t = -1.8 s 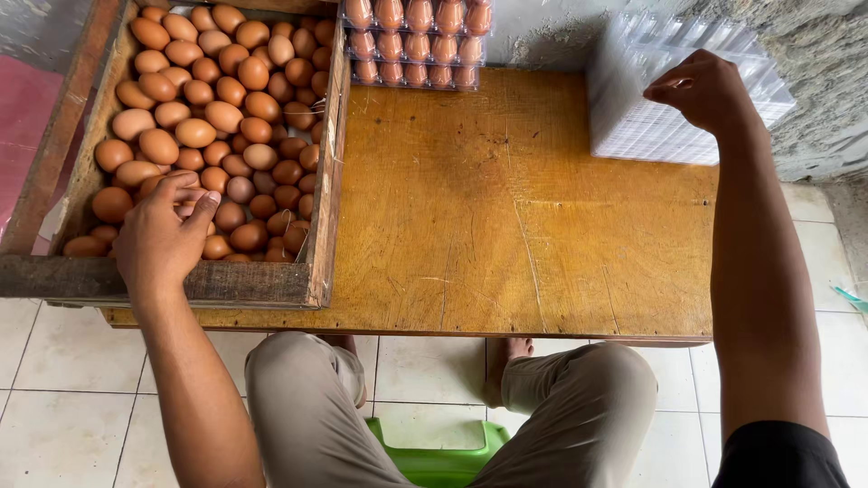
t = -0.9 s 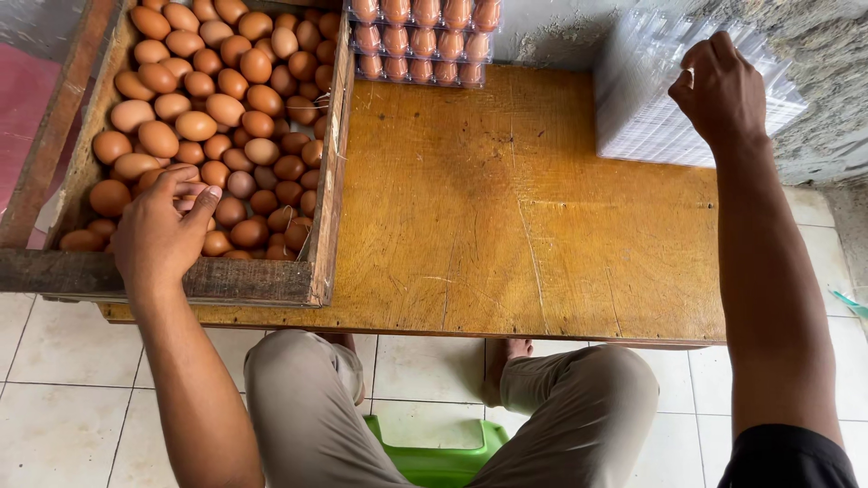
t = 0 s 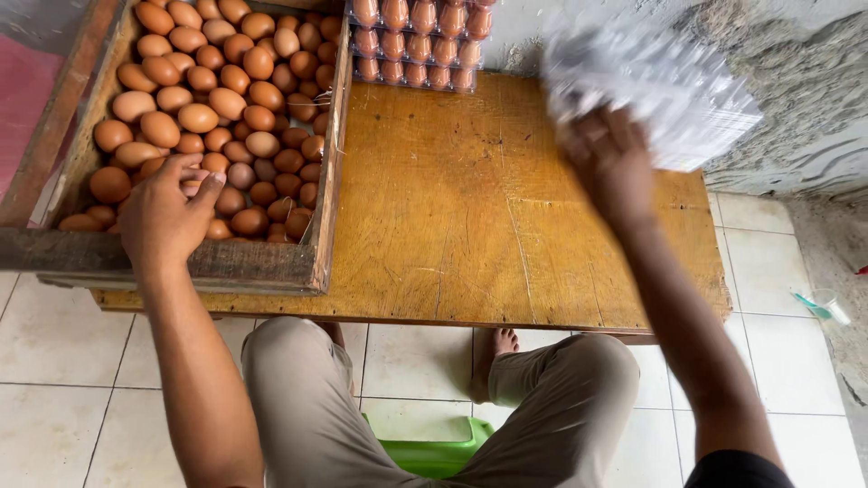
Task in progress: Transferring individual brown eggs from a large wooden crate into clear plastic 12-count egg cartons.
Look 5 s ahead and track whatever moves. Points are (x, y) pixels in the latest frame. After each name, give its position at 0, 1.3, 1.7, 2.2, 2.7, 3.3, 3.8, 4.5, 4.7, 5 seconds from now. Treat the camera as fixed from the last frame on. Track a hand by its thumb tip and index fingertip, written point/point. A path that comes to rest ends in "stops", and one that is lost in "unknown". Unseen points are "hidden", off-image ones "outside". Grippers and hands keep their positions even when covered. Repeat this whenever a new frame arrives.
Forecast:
clear plastic egg carton: (627, 79) (479, 224) (469, 222) (469, 222) (469, 222) (469, 222) (469, 222) (465, 218) (466, 223) (457, 226)
pale brown egg: (262, 144) (262, 144) (262, 144) (262, 144) (261, 122) (272, 103) (466, 238) (546, 234) (529, 239) (519, 242)
left hand: (219, 178)/(205, 164) (214, 186)/(201, 172) (214, 185)/(200, 172) (215, 186)/(200, 175) (271, 143)/(258, 138) (270, 95)/(274, 108) (448, 231)/(472, 237) (467, 258)/(461, 236) (458, 274)/(459, 251) (460, 283)/(460, 264)
right hand: (573, 138)/(576, 120) (516, 279)/(505, 246) (505, 275)/(494, 244) (503, 253)/(505, 227) (506, 247)/(513, 220) (507, 247)/(515, 221) (486, 264)/(493, 225) (538, 243)/(553, 220) (524, 251)/(533, 226) (518, 253)/(519, 228)

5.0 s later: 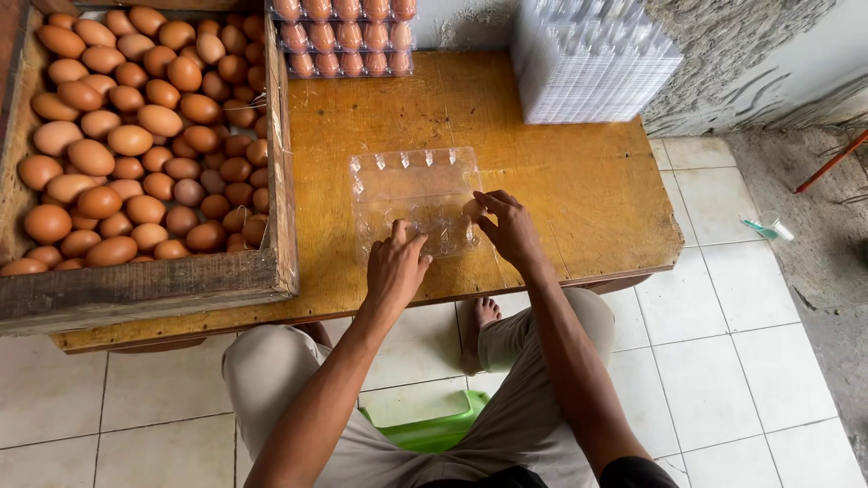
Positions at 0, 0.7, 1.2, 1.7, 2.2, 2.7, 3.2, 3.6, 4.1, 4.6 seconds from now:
brown egg: (201, 138) (201, 138) (201, 138) (201, 138) (194, 109) (233, 69) (431, 197) (439, 205) (432, 211) (385, 213)
left hand: (426, 258)/(423, 240) (416, 242)/(412, 232) (369, 196)/(372, 187) (198, 114)/(184, 113) (215, 140)/(183, 126) (222, 78)/(244, 73) (435, 215)/(431, 170) (420, 222)/(422, 183) (366, 213)/(355, 202) (350, 208)/(347, 199)
right hand: (476, 219)/(473, 195) (463, 213)/(471, 178) (434, 241)/(438, 198) (429, 236)/(437, 191) (434, 232)/(442, 187) (447, 208)/(454, 178) (445, 205)/(439, 187) (437, 212)/(436, 196) (427, 220)/(427, 203) (381, 229)/(378, 199)

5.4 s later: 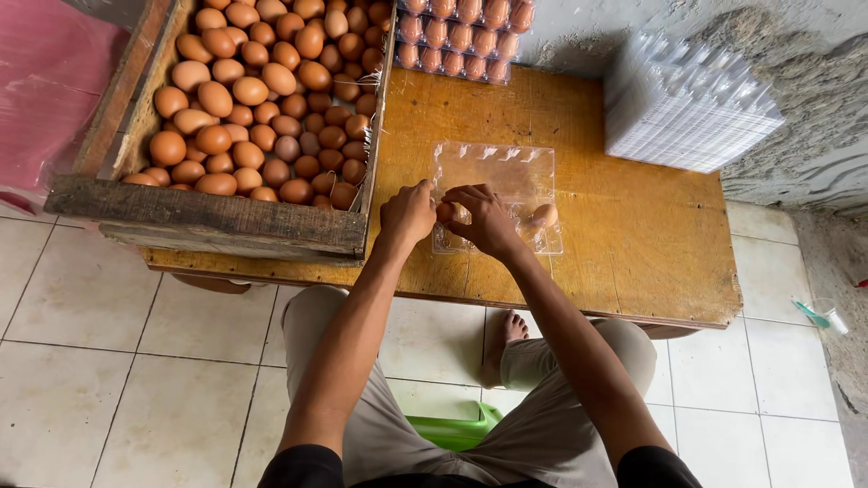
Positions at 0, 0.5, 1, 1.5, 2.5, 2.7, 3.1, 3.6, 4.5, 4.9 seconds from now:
brown egg: (278, 79) (278, 79) (278, 79) (278, 79) (279, 80) (281, 81) (286, 55) (486, 150) (519, 201) (508, 201)
left hand: (430, 200)/(431, 192) (446, 211)/(439, 194) (452, 212)/(446, 189) (457, 213)/(453, 180) (290, 91)/(264, 57) (289, 92)/(264, 61) (298, 70)/(281, 41) (483, 169)/(490, 112) (489, 208)/(505, 158) (473, 235)/(471, 175)
right hand: (448, 223)/(443, 200) (482, 238)/(482, 209) (547, 223)/(561, 204) (553, 229)/(562, 198) (540, 225)/(555, 196) (537, 225)/(552, 195) (544, 224)/(558, 195) (546, 196)/(548, 173) (511, 210)/(526, 186) (498, 212)/(516, 186)

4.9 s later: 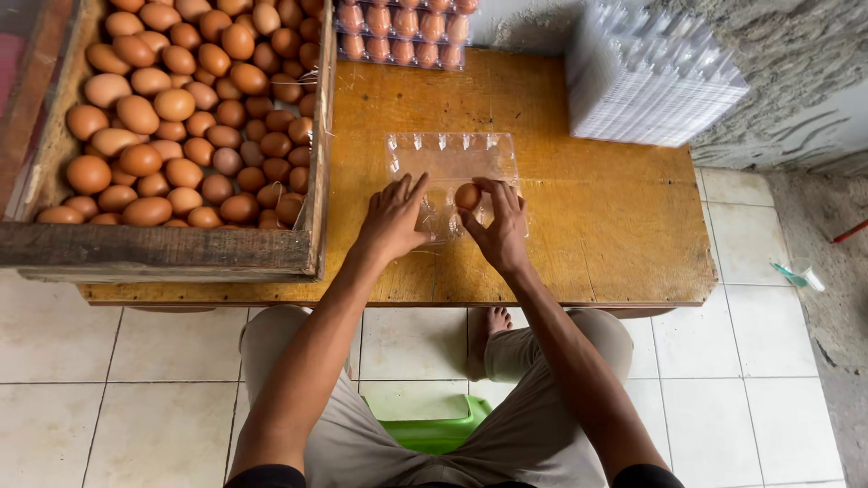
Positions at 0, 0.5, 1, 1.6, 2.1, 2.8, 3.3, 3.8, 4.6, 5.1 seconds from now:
brown egg: (248, 79) (248, 79) (248, 79) (248, 79) (248, 79) (248, 79) hidden hidden (446, 156) (464, 199)
right hand: (456, 211)/(471, 182) (458, 207)/(463, 185) (518, 192)/(524, 172) (521, 205)/(514, 185) (521, 205)/(515, 184) (510, 208)/(518, 178) (514, 205)/(520, 178) (507, 210)/(517, 183) (506, 189)/(514, 164) (459, 213)/(461, 173)

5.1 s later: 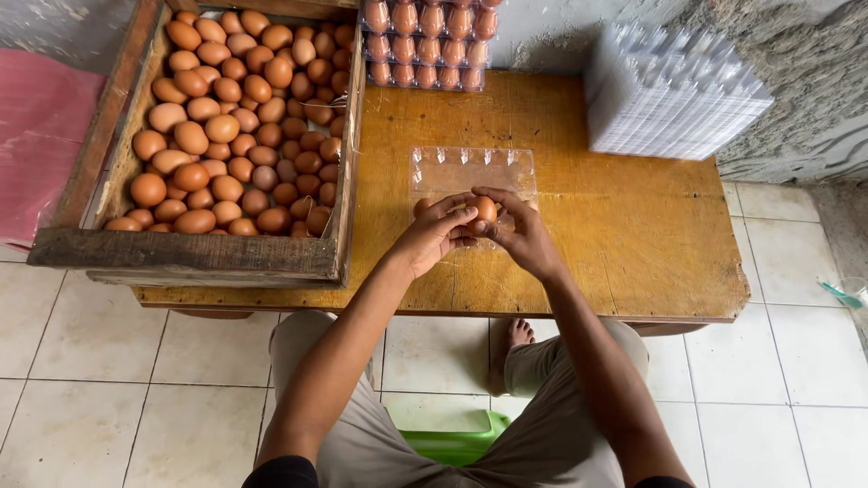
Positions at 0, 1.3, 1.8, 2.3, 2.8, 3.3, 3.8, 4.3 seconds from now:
brown egg: (480, 211) (501, 211) stops
brown egg: (221, 127) (221, 127) (221, 127) (221, 127) (253, 128) (296, 129) (359, 130) (448, 202)
left hand: (479, 209)/(478, 195) (429, 179)/(432, 169) (551, 341)/(552, 359) (502, 454)/(507, 480) (227, 93)/(217, 92) (230, 113)/(221, 102) (361, 128)/(351, 98) (456, 209)/(446, 173)
right hand: (474, 224)/(477, 186) (501, 222)/(501, 194) (523, 210)/(529, 187) (523, 213)/(527, 195) (521, 217)/(527, 195) (525, 218)/(531, 194) (524, 206)/(529, 185) (499, 206)/(499, 185)

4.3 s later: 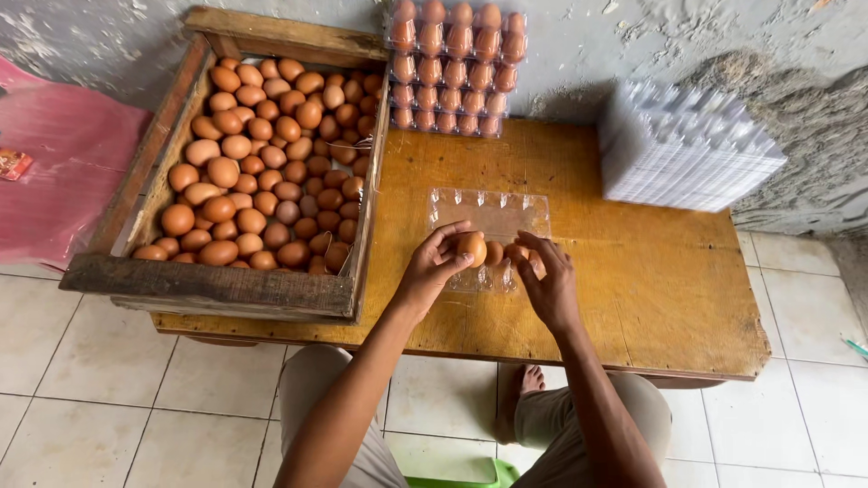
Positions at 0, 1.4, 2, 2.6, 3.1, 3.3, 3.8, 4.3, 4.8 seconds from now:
left hand: (475, 257)/(466, 220) (455, 246)/(457, 234) (455, 245)/(457, 235) (448, 243)/(449, 231) (442, 238)/(444, 227) (442, 239)/(444, 227) (440, 237)/(442, 226) (442, 238)/(444, 224) (411, 177)/(413, 162)
right hand: (518, 254)/(518, 234) (474, 266)/(486, 237) (466, 263)/(471, 236) (490, 250)/(499, 225) (536, 252)/(544, 231) stops

